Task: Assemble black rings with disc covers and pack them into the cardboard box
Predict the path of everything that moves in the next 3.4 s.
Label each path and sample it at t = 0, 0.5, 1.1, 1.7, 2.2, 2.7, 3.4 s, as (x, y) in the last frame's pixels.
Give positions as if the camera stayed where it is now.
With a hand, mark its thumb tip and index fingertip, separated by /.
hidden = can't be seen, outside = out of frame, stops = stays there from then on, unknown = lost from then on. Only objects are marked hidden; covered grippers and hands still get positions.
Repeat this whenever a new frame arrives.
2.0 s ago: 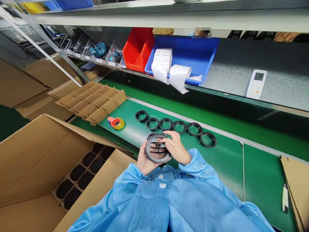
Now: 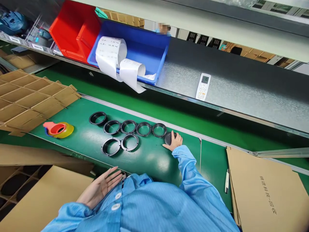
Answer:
black disc cover: (170, 138) (169, 142) (72, 192) outside outside outside outside
black plastic ring: (170, 140) (170, 144) (74, 194) outside outside outside outside
left hand: (113, 172)/(117, 167) (110, 174)/(115, 173) (48, 204)/(64, 183) outside outside outside outside
right hand: (164, 146)/(173, 132) (166, 147)/(171, 136) (71, 191)/(84, 169) outside (26, 216)/(36, 203) (29, 216)/(38, 203) (30, 216)/(38, 203)

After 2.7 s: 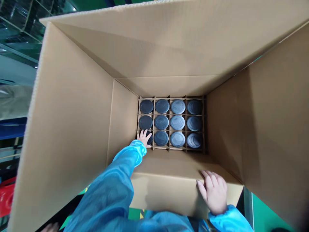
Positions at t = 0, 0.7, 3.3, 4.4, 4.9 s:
left hand: (149, 147)/(150, 134) (148, 131)/(145, 124) outside outside unknown
right hand: (198, 181)/(202, 172) (198, 182)/(202, 173) outside outside unknown

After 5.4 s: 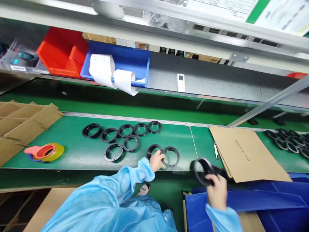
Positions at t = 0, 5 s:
right hand: (203, 178)/(198, 173) outside

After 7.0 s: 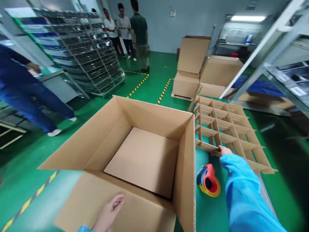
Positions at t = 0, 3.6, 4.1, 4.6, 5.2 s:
cardboard divider grid: (228, 131) (75, 158) (118, 149) (139, 155) (135, 160)
left hand: (127, 200)/(126, 198) (20, 123)/(57, 114) (102, 127)/(102, 132) (119, 143)/(118, 134) (118, 173)/(121, 169)
right hand: (218, 153)/(218, 152) (160, 176)/(159, 176) unknown

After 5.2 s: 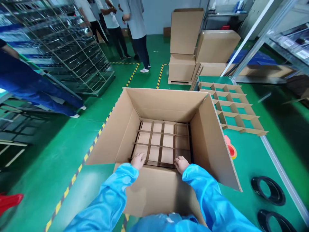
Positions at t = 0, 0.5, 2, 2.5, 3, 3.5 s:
left hand: (145, 158)/(146, 154) (151, 143)/(149, 141) (153, 126)/(150, 121) (145, 127)/(144, 123) (151, 138)/(150, 133) (157, 136)/(154, 130)
right hand: (176, 163)/(175, 163) (172, 173)/(172, 170) (174, 174)/(172, 172) unknown

